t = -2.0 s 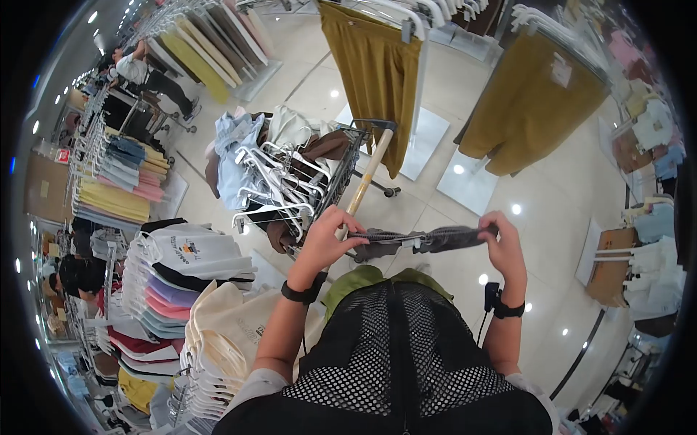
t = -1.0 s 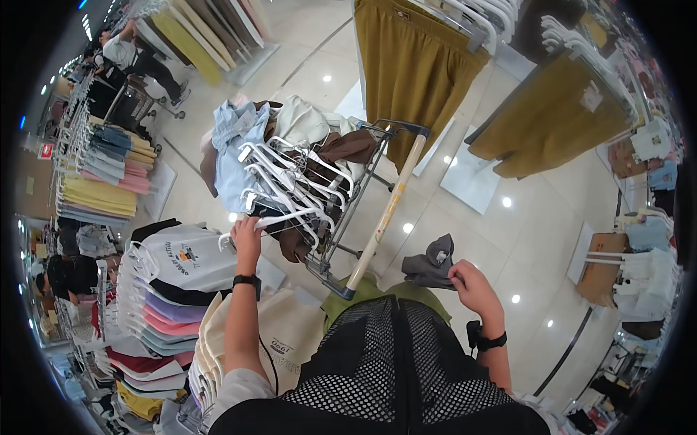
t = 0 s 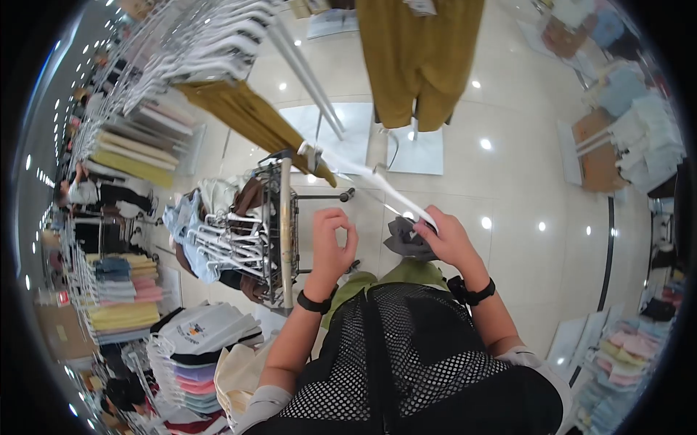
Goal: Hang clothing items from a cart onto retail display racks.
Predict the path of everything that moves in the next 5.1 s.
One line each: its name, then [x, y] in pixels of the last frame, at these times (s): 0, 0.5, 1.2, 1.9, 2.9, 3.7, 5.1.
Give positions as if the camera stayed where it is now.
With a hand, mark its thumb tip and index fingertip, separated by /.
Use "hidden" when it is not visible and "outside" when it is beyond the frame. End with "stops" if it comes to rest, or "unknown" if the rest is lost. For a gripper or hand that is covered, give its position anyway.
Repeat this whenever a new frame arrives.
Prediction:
dark gray shorts: [407, 238] [486, 205] [474, 194] [385, 91] [390, 88] [415, 80] [355, 97]
white clip hanger: [370, 176] [459, 176] [489, 44] [440, 22] [413, 37] [433, 40] [391, 25]
left hand: [350, 224]/[350, 219] [459, 229]/[464, 192] [443, 203]/[450, 194] [364, 74]/[368, 63] [393, 66]/[396, 62] [403, 73]/[400, 63] [328, 33]/[327, 28]
right hand: [414, 224]/[420, 220] [492, 230]/[481, 231] [518, 150]/[508, 157] [495, 111]/[487, 120] [406, 69]/[413, 58] [430, 63]/[434, 59] [361, 92]/[355, 95]

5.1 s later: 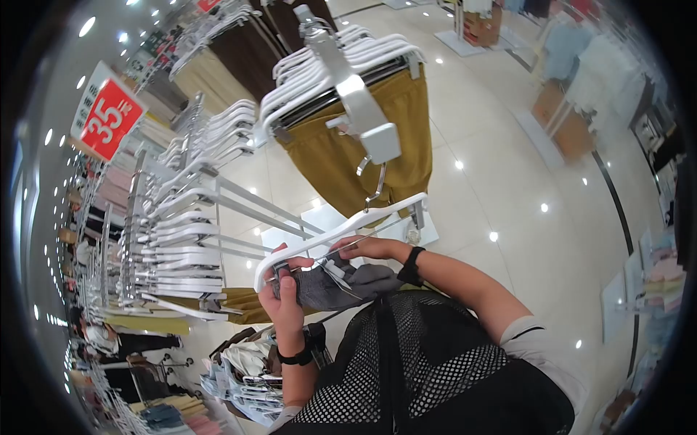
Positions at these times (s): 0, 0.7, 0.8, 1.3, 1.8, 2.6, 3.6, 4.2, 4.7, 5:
dark gray shorts: [340, 283] [371, 260] [375, 260] [406, 274] [413, 279] [428, 250] [455, 259] [415, 257] stops
white clip hanger: [348, 227] [340, 240] [343, 245] [354, 270] [351, 263] [387, 234] [379, 270] [403, 222] [417, 208] [419, 206]
left hand: [287, 272]/[279, 243] [283, 292]/[286, 272] [290, 301]/[290, 275] [346, 286]/[337, 263] [350, 271]/[345, 263] [387, 237]/[382, 233] [428, 272]/[420, 239] [344, 249]/[327, 244] [343, 242]/[369, 252] [349, 235]/[372, 255]
right hand: [340, 253]/[333, 248] [417, 220]/[413, 222] [422, 222]/[419, 224] [369, 284]/[363, 283] [389, 276]/[386, 270] [416, 233]/[417, 227] [420, 243]/[413, 262] [456, 176]/[453, 202] [465, 157]/[472, 184] [462, 158]/[473, 183]

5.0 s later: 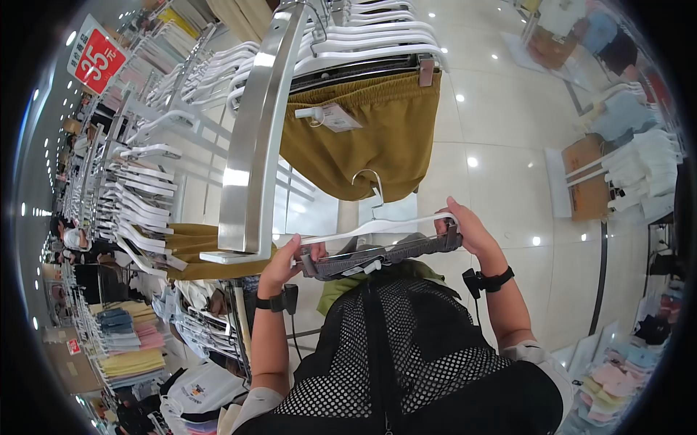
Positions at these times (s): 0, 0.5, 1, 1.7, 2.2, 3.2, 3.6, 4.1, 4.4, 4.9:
dark gray shorts: [378, 258] [374, 257] [384, 264] [375, 254] [378, 202] [365, 153] [358, 157] stops
white clip hanger: [377, 226] [372, 225] [372, 237] [369, 212] [358, 114] [311, 71] stops
left hand: [295, 230]/[313, 255] [284, 230]/[307, 254] [297, 249]/[319, 281] [267, 217]/[284, 248] [258, 162]/[240, 130] [311, 208]/[311, 205] [338, 339]/[340, 339] [337, 355]/[334, 349] [314, 349]/[316, 343] [252, 389]/[239, 387]
right hand: [449, 193]/[448, 224] [445, 192]/[442, 221] [448, 184]/[446, 214] [444, 203]/[452, 211] [473, 107]/[486, 108] [415, 184]/[416, 178] [454, 272]/[452, 275] [420, 269]/[420, 270] [416, 240]/[414, 241] [316, 298]/[317, 294]

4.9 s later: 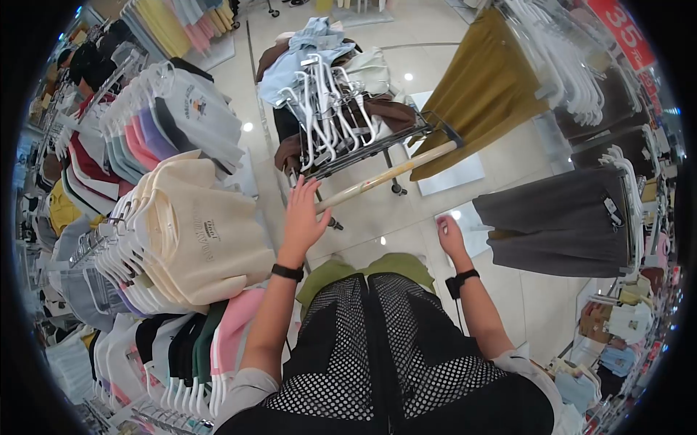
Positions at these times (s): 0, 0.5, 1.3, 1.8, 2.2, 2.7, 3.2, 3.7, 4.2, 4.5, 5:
white clip hanger: [305, 125] [305, 125] [305, 125] [305, 125] [305, 125] [305, 125] [297, 126] [280, 139] [247, 133] [249, 159] [244, 175]
left hand: [324, 207]/[318, 186] [323, 210]/[303, 170] [323, 200]/[315, 161] [319, 194]/[323, 172] [315, 192]/[317, 176] [311, 191]/[314, 175] [305, 137]/[299, 137] [296, 121]/[292, 122] [265, 127]/[262, 124] [265, 158]/[263, 156] [255, 186]/[252, 179]
right hand: [439, 229]/[440, 227] [401, 152]/[406, 127] [400, 132]/[399, 122] [404, 131]/[398, 122] [402, 132]/[396, 122] [400, 131]/[395, 121] [402, 129]/[397, 118] [407, 125]/[402, 117] [407, 119]/[402, 105] [389, 74]/[391, 65] [361, 41]/[365, 40]

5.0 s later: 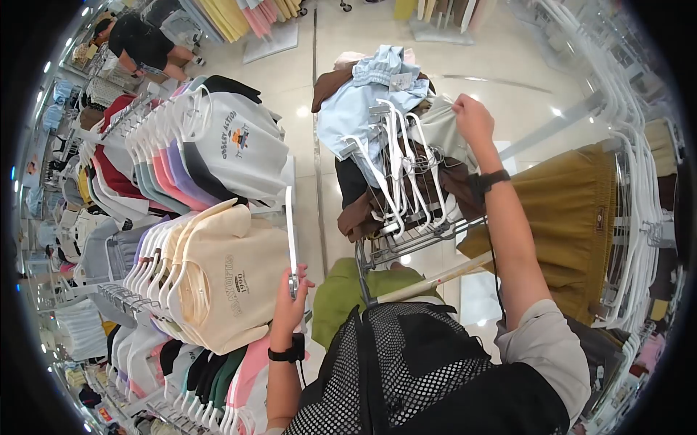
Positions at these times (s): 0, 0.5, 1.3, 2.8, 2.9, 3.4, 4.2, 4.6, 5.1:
white clip hanger: [292, 237] [303, 236] [275, 238] [321, 189] [341, 168] [338, 186] [500, 326] [522, 325] [555, 304]
light blue pants: [365, 100] [365, 100] [365, 100] [535, 287] [518, 336] [527, 416] [493, 372] [489, 373] [501, 356]
left hand: [305, 281]/[302, 269] [299, 290]/[295, 276] [271, 289]/[266, 276] [315, 238]/[312, 230] [328, 217]/[326, 209] [357, 260]/[354, 252] [496, 405]/[509, 396] [507, 409]/[523, 395] [537, 380]/[553, 373]
right hand: [456, 107]/[460, 105] [401, 177]/[398, 166] [365, 223]/[365, 222] unknown

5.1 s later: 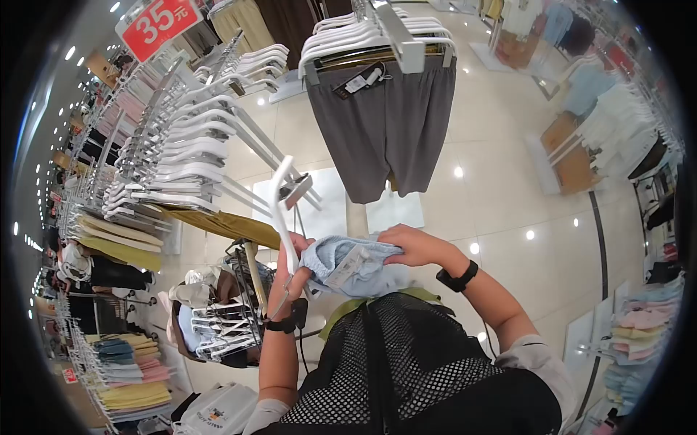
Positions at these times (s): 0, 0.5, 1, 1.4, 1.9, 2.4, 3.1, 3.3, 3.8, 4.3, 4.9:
white clip hanger: [282, 223] [335, 225] [378, 238] [367, 216] [383, 284] [439, 211] [386, 210] [379, 224] [384, 253] [379, 261] [401, 247]
light blue pants: [351, 266] [350, 263] [362, 269] [382, 261] [410, 294] [383, 265] [344, 241] [348, 252] [384, 280] [368, 272] [360, 270]
left hand: [312, 264]/[304, 242] [334, 257]/[339, 247] [343, 271]/[348, 251] [364, 250]/[344, 213] [411, 256]/[422, 231] [345, 226]/[344, 222] [336, 225]/[329, 201] [329, 215]/[333, 207] [383, 258]/[381, 244] [376, 265]/[375, 248] [350, 251]/[355, 242]
right hand: [386, 267]/[379, 247] [367, 243]/[354, 221] [388, 236]/[389, 231] [421, 230]/[423, 226] [438, 269]/[441, 261] [492, 231]/[493, 228] [439, 237]/[436, 236] [426, 251]/[424, 248] [391, 253]/[391, 243] [386, 257]/[387, 256] [394, 253]/[400, 234]

